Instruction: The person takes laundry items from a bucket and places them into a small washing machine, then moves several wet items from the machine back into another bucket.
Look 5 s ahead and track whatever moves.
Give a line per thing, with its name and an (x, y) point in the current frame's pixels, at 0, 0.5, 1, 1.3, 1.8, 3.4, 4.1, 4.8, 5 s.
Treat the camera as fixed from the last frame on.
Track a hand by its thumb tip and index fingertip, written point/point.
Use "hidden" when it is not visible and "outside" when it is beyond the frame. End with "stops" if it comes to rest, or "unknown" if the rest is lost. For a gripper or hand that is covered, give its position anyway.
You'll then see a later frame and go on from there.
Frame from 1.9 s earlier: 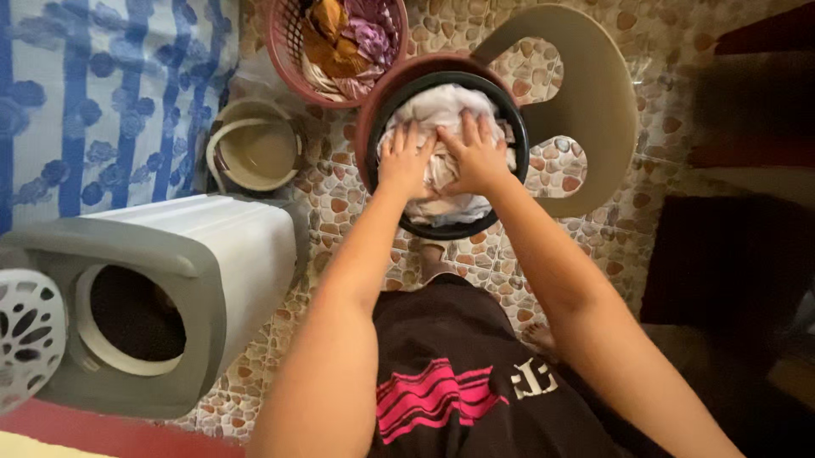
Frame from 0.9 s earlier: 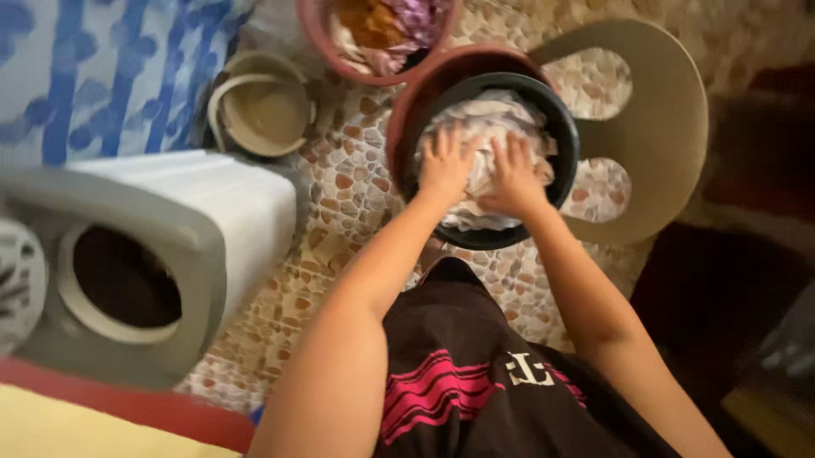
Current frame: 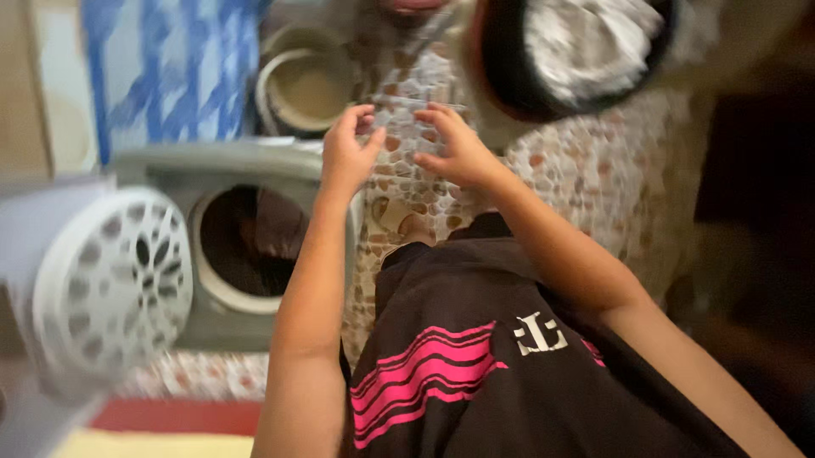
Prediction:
pale pink satin garment: (280, 223) (280, 223) (280, 223) (280, 223) (287, 208) (426, 133) (585, 6) (569, 14) outside
left hand: (382, 131)/(370, 109) (488, 153)/(484, 125) (490, 186)/(484, 160) (338, 206)/(327, 189) (284, 226)/(273, 217) (235, 346)/(251, 190) (550, 80)/(543, 33) (546, 79)/(547, 28) (544, 104)/(547, 42)
right hand: (418, 160)/(417, 116) (525, 182)/(544, 147) (537, 206)/(543, 176) (453, 215)/(451, 184) (322, 251)/(299, 230) (580, 90)/(573, 87) (607, 57)/(634, 8) (567, 50)/outside (591, 42)/outside

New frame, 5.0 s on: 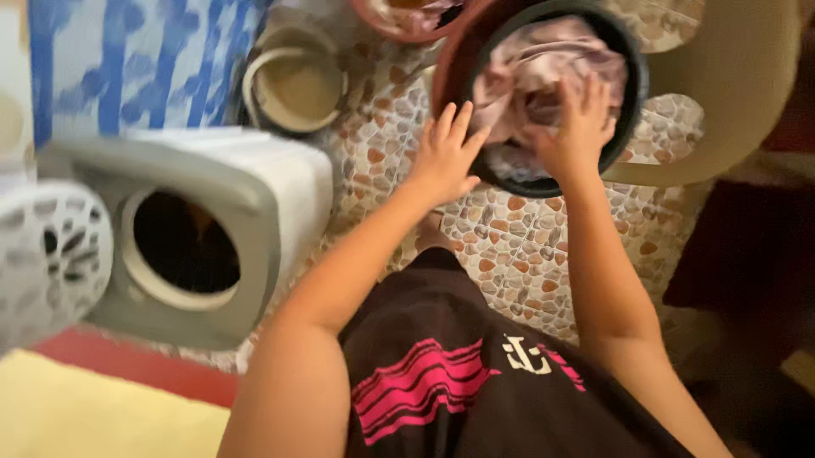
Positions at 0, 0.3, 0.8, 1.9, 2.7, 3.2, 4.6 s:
pale pink satin garment: (545, 83) (561, 112) (561, 112) (561, 112) hidden hidden hidden
black and orange garment: (191, 239) (191, 239) (205, 223) (90, 286) (333, 263) (552, 102) (560, 97)
left hand: (475, 181)/(486, 125) (324, 179)/(313, 151) (223, 224)/(214, 214) (97, 322)/(111, 290) (52, 433)/outside (514, 76)/(493, 63) (418, 124)/(390, 90)
right hand: (538, 130)/(562, 76) (402, 171)/(397, 139) (246, 240)/(220, 222) (237, 258)/(216, 210) (527, 196)/(548, 171) (585, 121)/(613, 83) (501, 146)/(520, 85)

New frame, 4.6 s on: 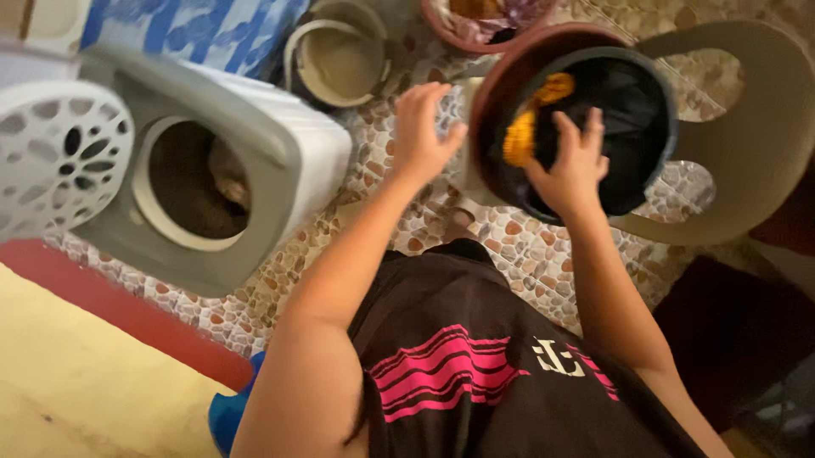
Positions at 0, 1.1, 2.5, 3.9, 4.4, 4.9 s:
beige garment: (210, 178) (279, 171) (20, 155) (653, 117) (598, 114) (569, 127)
left hand: (459, 125)/(444, 86) (281, 198)/(272, 193) outside (563, 80)/(559, 74) (576, 152)/(593, 96) (565, 143)/(578, 85)
right hand: (526, 167)/(559, 115) (265, 184)/(256, 166) (180, 132)/(169, 130) (658, 166)/(695, 139) (606, 129)/(636, 87) (579, 127)/(599, 102)

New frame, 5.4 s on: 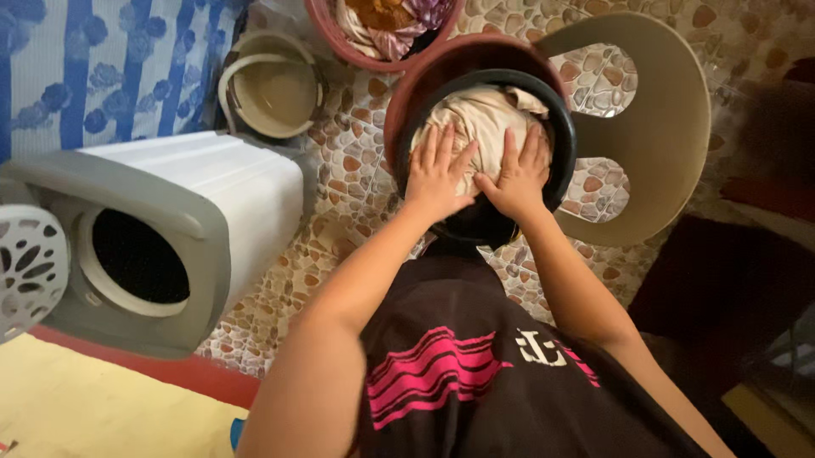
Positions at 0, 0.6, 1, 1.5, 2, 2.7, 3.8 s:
beige garment: (481, 134) (530, 141) stops
navy blue garment: (140, 257) (140, 257) (140, 257) (214, 229) (230, 234) outside (476, 164)
left hand: (474, 198)/(473, 143) (385, 207)/(372, 173) (167, 237)/(154, 226) (238, 242)/(236, 223) (250, 237)/(252, 238) outside (431, 152)/(416, 129)
right hand: (478, 178)/(511, 128) (438, 168)/(457, 127) (239, 237)/(216, 203) (197, 242)/(180, 226) (197, 243)/(182, 228) (144, 294)/(136, 232) (517, 220)/(537, 168)

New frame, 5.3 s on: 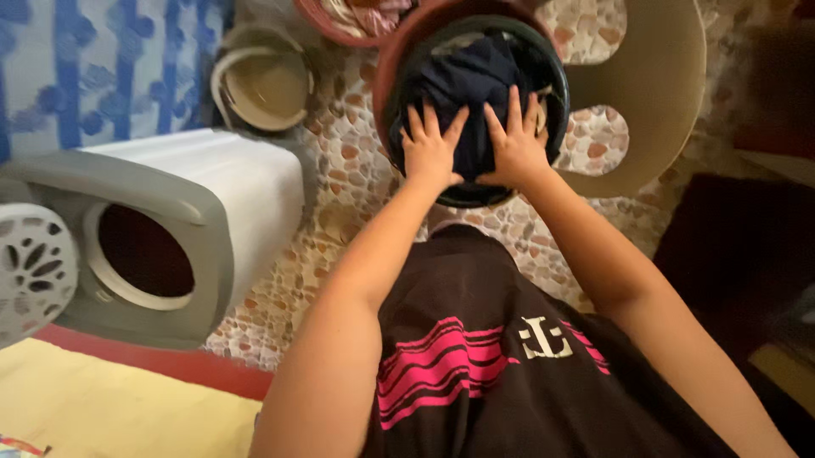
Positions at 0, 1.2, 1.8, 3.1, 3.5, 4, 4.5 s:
navy blue garment: (471, 102) (503, 176) stops
pink floral garment: (145, 252) (145, 252) (145, 252) (29, 272) (11, 288) (103, 257) (425, 162)
left hand: (459, 183)/(465, 106) (370, 189)/(355, 159) (163, 244)/(154, 236) (32, 331)/(48, 290) outside (142, 303)/(142, 239) (340, 173)/(369, 128)
right hand: (482, 183)/(485, 104) (421, 180)/(416, 124) (221, 247)/(186, 220) (189, 249)/(149, 208) (81, 244)/(84, 222) (78, 303)/(41, 283) (542, 195)/(549, 163)

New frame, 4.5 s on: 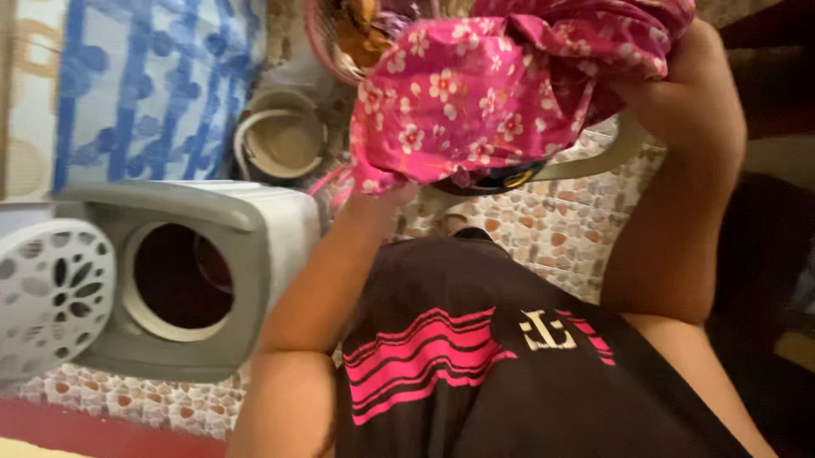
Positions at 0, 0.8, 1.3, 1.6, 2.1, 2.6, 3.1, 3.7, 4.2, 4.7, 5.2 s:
pink floral garment: (490, 89) (485, 96) (476, 107) (479, 114) (483, 112) (480, 117) (479, 96) (479, 122) (492, 101) (484, 102) (466, 116)
left hand: (418, 112)/(433, 84) (481, 129)/(453, 71) (476, 136)/(455, 82) (475, 141)/(458, 86) (424, 135)/(389, 135) (398, 153)/(409, 153) (519, 153)/(516, 128) (396, 132)/(408, 133) (497, 138)/(489, 105) (487, 166)/(493, 109) (481, 166)/(487, 114)
right hand: (599, 70)/(605, 34) (503, 94)/(523, 37) (482, 112)/(484, 79) (479, 114)/(487, 83) (472, 28)/(479, 28) (480, 73)/(478, 71) (490, 119)/(482, 89) (494, 120)/(486, 99) (491, 120)/(485, 86) (522, 99)/(530, 46) (486, 133)/(482, 76)

